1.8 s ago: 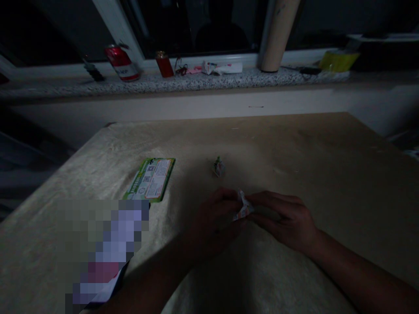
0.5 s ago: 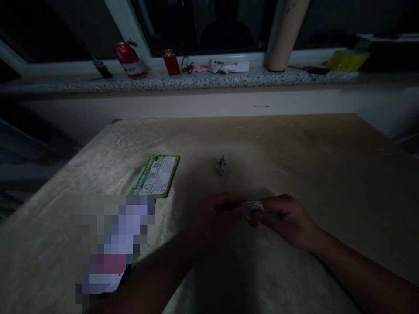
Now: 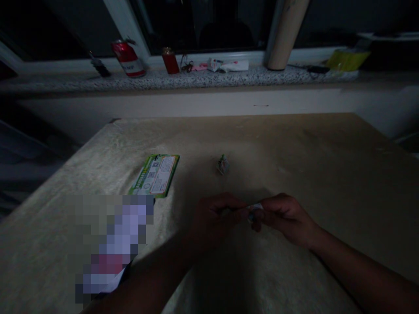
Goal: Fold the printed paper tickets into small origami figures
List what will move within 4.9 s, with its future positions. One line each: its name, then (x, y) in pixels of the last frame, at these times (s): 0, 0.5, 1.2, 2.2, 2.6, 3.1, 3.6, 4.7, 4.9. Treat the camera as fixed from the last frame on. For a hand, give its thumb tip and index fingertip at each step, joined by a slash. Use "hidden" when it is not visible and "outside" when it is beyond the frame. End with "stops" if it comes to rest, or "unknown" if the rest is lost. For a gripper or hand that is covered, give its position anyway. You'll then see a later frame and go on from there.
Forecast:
folded printed paper ticket: (254, 211) (251, 207) (251, 208) (251, 205) (255, 213) (253, 212) (255, 216) (253, 225) (252, 226)
left hand: (250, 212)/(249, 214) (248, 208)/(246, 206) (247, 206)/(247, 214) (247, 207)/(246, 216) (255, 213)/(249, 228) (250, 209)/(249, 226) (255, 216)/(257, 234) (255, 225)/(259, 246) (255, 224)/(257, 244)
right hand: (255, 214)/(258, 231) (253, 209)/(259, 223) (251, 211)/(258, 224) (251, 216)/(256, 229) (252, 224)/(264, 239) (251, 227)/(259, 240) (260, 227)/(253, 242) (264, 232)/(255, 259) (260, 235)/(255, 256)

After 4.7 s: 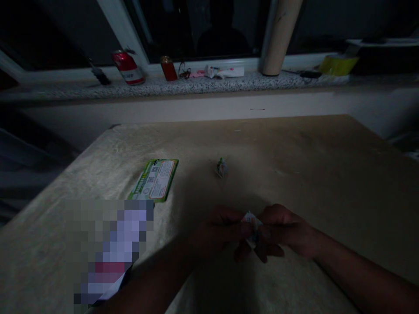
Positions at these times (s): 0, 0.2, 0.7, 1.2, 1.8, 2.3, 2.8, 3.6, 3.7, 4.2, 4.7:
folded printed paper ticket: (251, 228) (250, 228) (251, 236) (253, 243) (248, 222) (250, 220) (248, 213) (247, 205) (245, 204) (246, 203) (243, 200)
left hand: (253, 227)/(258, 248) (253, 226)/(256, 246) (253, 226)/(251, 249) (256, 233)/(246, 253) (253, 226)/(246, 234) (250, 226)/(252, 226) (246, 210)/(243, 219) (246, 211)/(240, 221) (244, 209)/(239, 220) (243, 210)/(239, 220) (241, 207)/(242, 213)
right hand: (261, 234)/(254, 262) (258, 237)/(254, 258) (257, 242)/(251, 260) (258, 239)/(264, 258) (255, 223)/(257, 229) (254, 222)/(252, 223) (250, 212)/(250, 215) (249, 212)/(251, 223) stops

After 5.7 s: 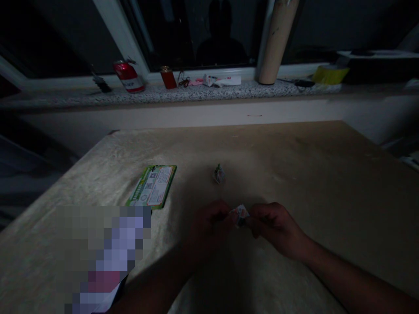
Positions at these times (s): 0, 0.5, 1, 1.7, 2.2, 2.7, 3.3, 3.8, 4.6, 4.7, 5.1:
folded printed paper ticket: (240, 215) (239, 219) (240, 218) (245, 221) (246, 228) (243, 223) (242, 249) (241, 244) (237, 217) (236, 216) (247, 211)
left hand: (238, 215)/(233, 226) (242, 219)/(241, 243) (247, 226)/(239, 241) (243, 217)/(237, 240) (244, 222)/(239, 243) (236, 223)/(237, 239) (245, 237)/(238, 249) (242, 229)/(232, 248) (225, 209)/(230, 213) (223, 208)/(227, 211) (229, 220)/(232, 222)
right hand: (244, 219)/(255, 236) (246, 223)/(253, 242) (245, 224)/(257, 237) (248, 224)/(260, 239) (245, 226)/(249, 242) (247, 227)/(252, 238) (244, 243)/(248, 251) (244, 239)/(250, 247) (250, 215)/(243, 217) (252, 212)/(244, 215) (264, 198)/(258, 200)

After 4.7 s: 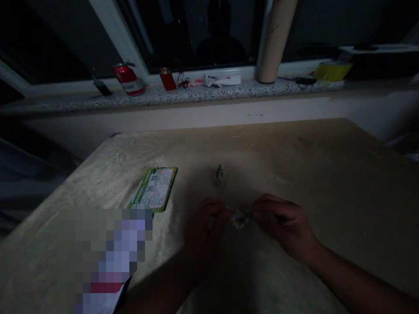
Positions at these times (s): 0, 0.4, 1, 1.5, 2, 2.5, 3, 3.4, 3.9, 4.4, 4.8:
folded printed paper ticket: (239, 218) (250, 213) (259, 229) (254, 243) (252, 230) (245, 220) (244, 222) (244, 222) (241, 214) (242, 210) (243, 215)
left hand: (225, 209)/(229, 213) (232, 221)/(235, 224) (258, 254)/(256, 247) (255, 237)/(252, 252) (255, 238)/(257, 253) (248, 228)/(255, 238) (249, 224)/(256, 240) (246, 222)/(249, 233) (241, 218)/(238, 217) (244, 224)/(239, 219) (246, 229)/(240, 220)
right hand: (255, 213)/(247, 216) (267, 199)/(261, 201) (266, 203)/(260, 207) (251, 219)/(246, 220) (251, 216)/(244, 217) (247, 227)/(252, 241) (246, 227)/(247, 239) (247, 222)/(251, 235) (249, 217)/(246, 219) (245, 217)/(254, 218) (246, 206)/(256, 212)

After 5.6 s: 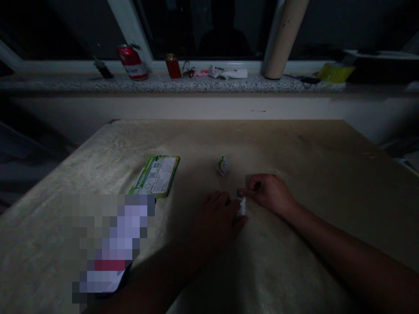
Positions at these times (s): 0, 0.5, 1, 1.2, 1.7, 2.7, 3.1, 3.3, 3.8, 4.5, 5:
folded printed paper ticket: (242, 206) (241, 207) (240, 206) (240, 207) (242, 203) (241, 207) (240, 209) (241, 207) (241, 210) (250, 202) (241, 200)
left hand: (245, 219)/(239, 212) (241, 213)/(239, 210) (237, 221)/(240, 210) (235, 226)/(240, 210) (241, 209)/(238, 211) (241, 202)/(234, 204) (238, 211)/(239, 210) (238, 223)/(240, 210) (240, 238)/(238, 203) (250, 235)/(246, 202) (245, 210)/(243, 215)
right hand: (239, 188)/(252, 193) (242, 197)/(242, 198) (243, 213)/(241, 201) (244, 214)/(241, 200) (244, 218)/(242, 200) (245, 218)/(242, 199) (244, 220)/(241, 200) (246, 218)/(240, 200) (246, 213)/(241, 200) (253, 205)/(246, 203) (253, 202)/(249, 199)

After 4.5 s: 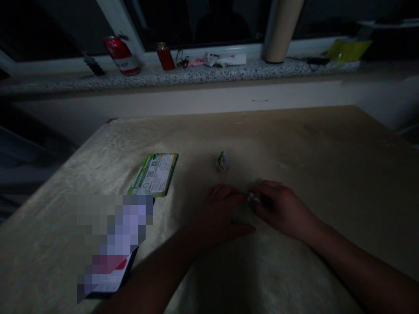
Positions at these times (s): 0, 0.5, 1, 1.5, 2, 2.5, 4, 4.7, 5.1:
folded printed paper ticket: (252, 199) (243, 197) (241, 203) (244, 203) (250, 205) (247, 199) (242, 194) (231, 160) (223, 161)
left hand: (253, 233)/(249, 199) (247, 208)/(245, 213) (240, 207)/(240, 212) (241, 205)/(243, 210) (239, 210)/(248, 213) (240, 203)/(243, 207) (243, 200)/(242, 202) (234, 198)/(233, 195) (239, 204)/(240, 199)
right hand: (255, 202)/(248, 200) (255, 200)/(251, 197) (248, 201)/(253, 214) (251, 204)/(257, 216) (249, 207)/(257, 217) (256, 202)/(258, 196) (249, 206)/(239, 200) (237, 164)/(233, 168) (231, 162)/(230, 170)

